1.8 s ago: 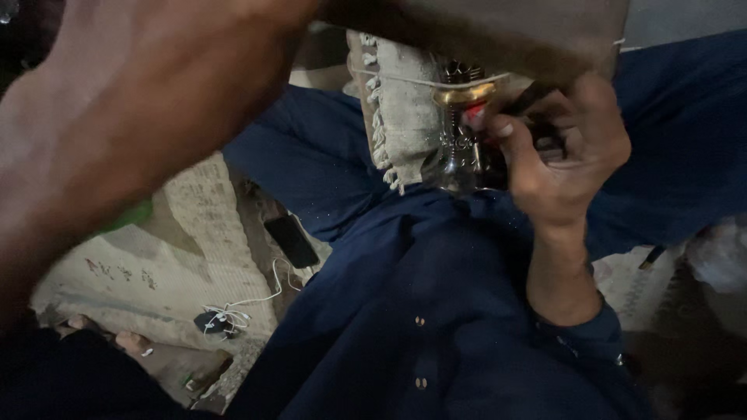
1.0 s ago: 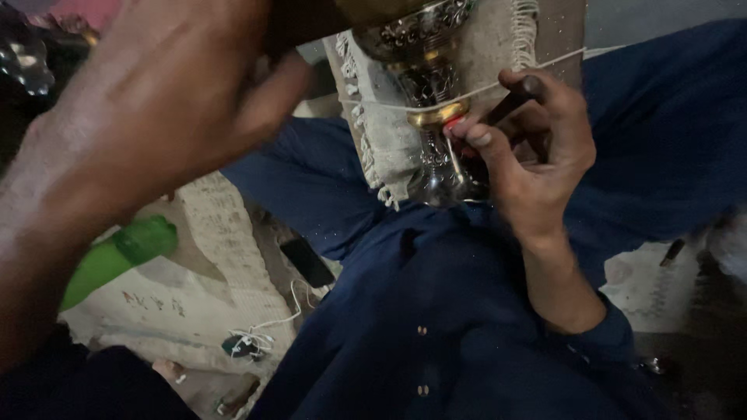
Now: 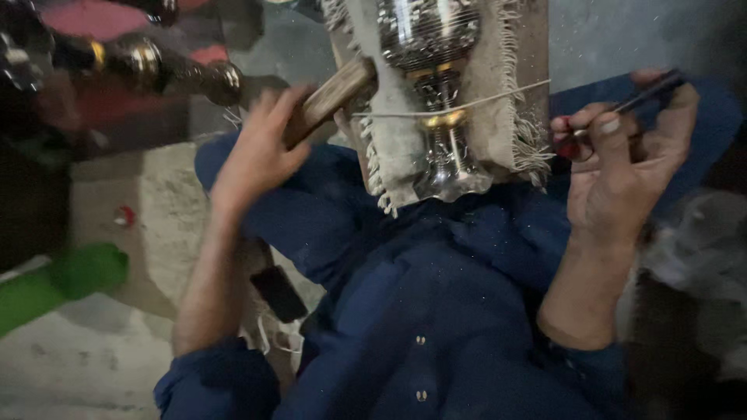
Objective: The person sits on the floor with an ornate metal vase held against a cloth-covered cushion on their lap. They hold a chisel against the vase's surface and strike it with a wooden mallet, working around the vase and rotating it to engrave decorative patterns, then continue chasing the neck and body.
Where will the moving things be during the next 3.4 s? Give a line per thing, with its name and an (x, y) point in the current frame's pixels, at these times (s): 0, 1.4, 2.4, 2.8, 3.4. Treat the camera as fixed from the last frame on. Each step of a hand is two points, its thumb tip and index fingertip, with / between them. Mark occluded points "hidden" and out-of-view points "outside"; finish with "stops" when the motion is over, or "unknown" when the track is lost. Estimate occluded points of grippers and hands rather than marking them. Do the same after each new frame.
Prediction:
wooden mallet stick: (298, 126) (347, 104) (352, 104) (376, 96) (399, 82)
dark metal chisel: (624, 108) (496, 125) (503, 128) (507, 126) (489, 127)
left hand: (307, 140)/(311, 80) (335, 164)/(319, 109) (322, 110)/(348, 82) (327, 105)/(345, 81) (337, 103)/(343, 87)
right hand: (609, 115)/(632, 97) (484, 127)/(502, 99) (496, 126)/(520, 100) (491, 126)/(517, 110) (473, 132)/(497, 98)

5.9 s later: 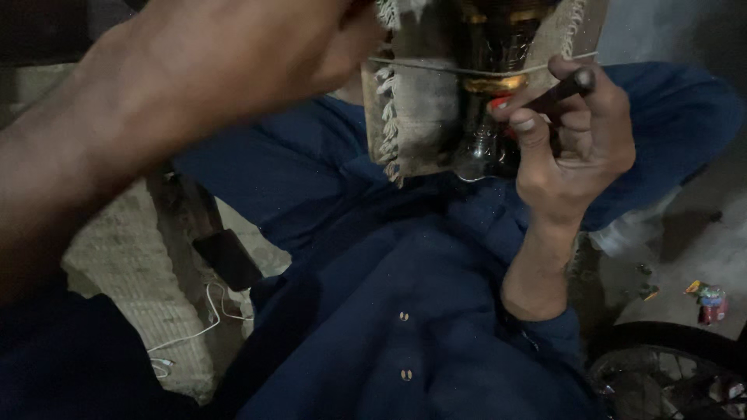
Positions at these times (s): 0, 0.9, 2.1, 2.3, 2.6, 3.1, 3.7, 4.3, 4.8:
wooden mallet stick: hidden outside (446, 20) (398, 2) outside outside outside (284, 51) (287, 58)
dark metal chisel: (546, 102) (556, 90) (527, 102) (529, 99) (528, 100) (528, 97) (540, 94) (642, 69) (733, 108)
ornate engraved metal vase: (500, 49) (500, 49) (500, 49) (500, 49) (500, 49) (500, 49) (500, 49) (500, 49) (495, 17)
right hand: (521, 103)/(563, 57) (528, 96)/(561, 63) (511, 97)/(556, 65) (510, 101)/(555, 67) (511, 102)/(554, 66) (509, 103)/(554, 58) (524, 96)/(563, 60) (627, 84)/(654, 58) (698, 113)/outside

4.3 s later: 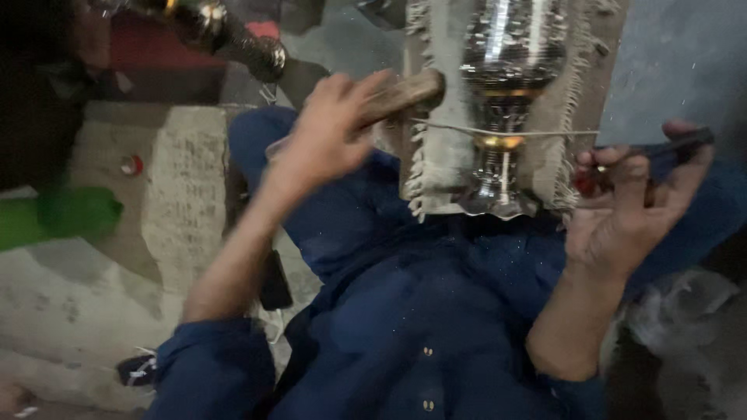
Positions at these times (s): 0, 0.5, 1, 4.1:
wooden mallet stick: (362, 113) (363, 118) (370, 119) (485, 91)
dark metal chisel: (648, 152) (737, 192) (576, 159) (576, 154)
ornate engraved metal vase: (508, 99) (520, 102) (511, 114) (511, 114)
left hand: (378, 142)/(391, 81) (545, 212)/(553, 217) (372, 126)/(363, 107) (387, 103)/(405, 83)
right hand: (634, 162)/(660, 145) (704, 193)/outside (558, 159)/(586, 141) (553, 161)/(603, 128)

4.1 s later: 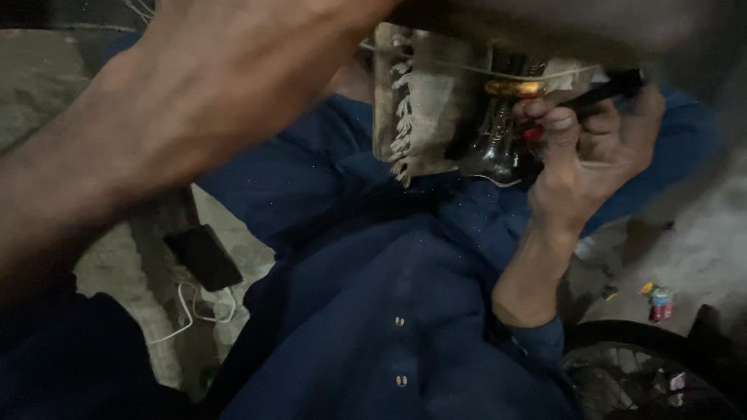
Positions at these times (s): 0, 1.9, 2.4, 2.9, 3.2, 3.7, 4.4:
wooden mallet stick: (490, 14) hidden hidden outside (310, 51) (293, 107) (394, 82)
dark metal chisel: (584, 100) (567, 104) (571, 103) (612, 83) (648, 62) (522, 57) (527, 56)
right hand: (559, 109)/(618, 68) (542, 113)/(600, 64) (550, 99)/(601, 72) (593, 94)/(625, 68) (625, 80)/(658, 39) (522, 64)/(528, 31) (535, 70)/(544, 29)

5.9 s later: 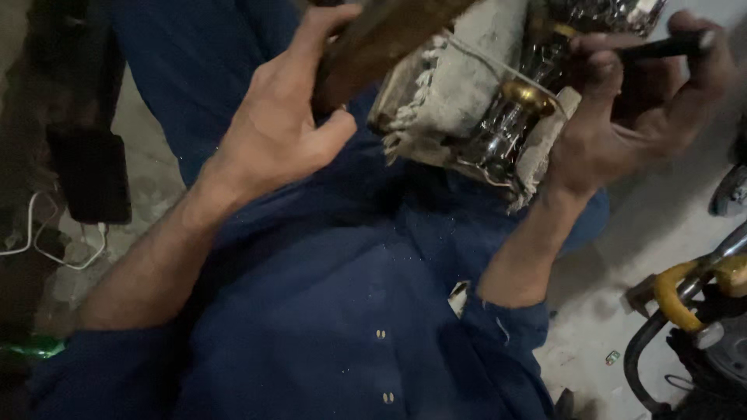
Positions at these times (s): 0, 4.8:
dark metal chisel: (642, 51) (630, 61)
right hand: (607, 53)/(684, 31) (598, 84)/(694, 62)

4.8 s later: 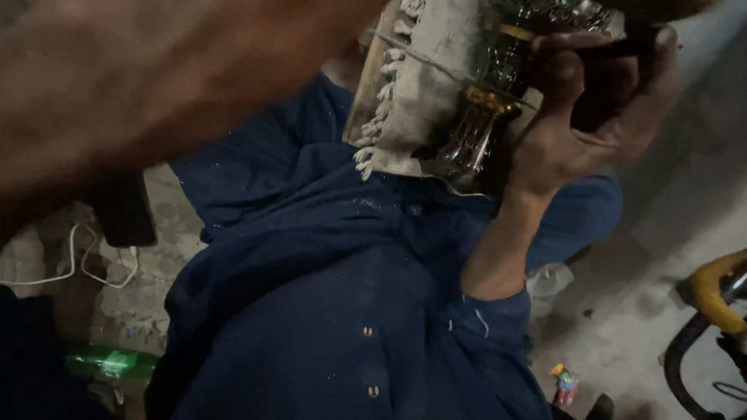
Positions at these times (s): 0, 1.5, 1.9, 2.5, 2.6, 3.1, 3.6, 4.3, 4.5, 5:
wooden mallet stick: hidden hidden hidden hidden hidden (325, 10) (314, 5) (319, 2) outside (408, 7)
dark metal chisel: (601, 49) (589, 66) (590, 68) (599, 67) (596, 67) (673, 111) (643, 117) (544, 57) (542, 46) hidden
right hand: (571, 77)/(674, 43) (570, 63)/(657, 49) (569, 67)/(652, 53) (565, 61)/(650, 42) (568, 63)/(648, 42) (666, 115)/(716, 99) (630, 111)/(654, 103) (518, 51)/(568, 18) (524, 41)/(560, 11) (513, 47)/(565, 20)

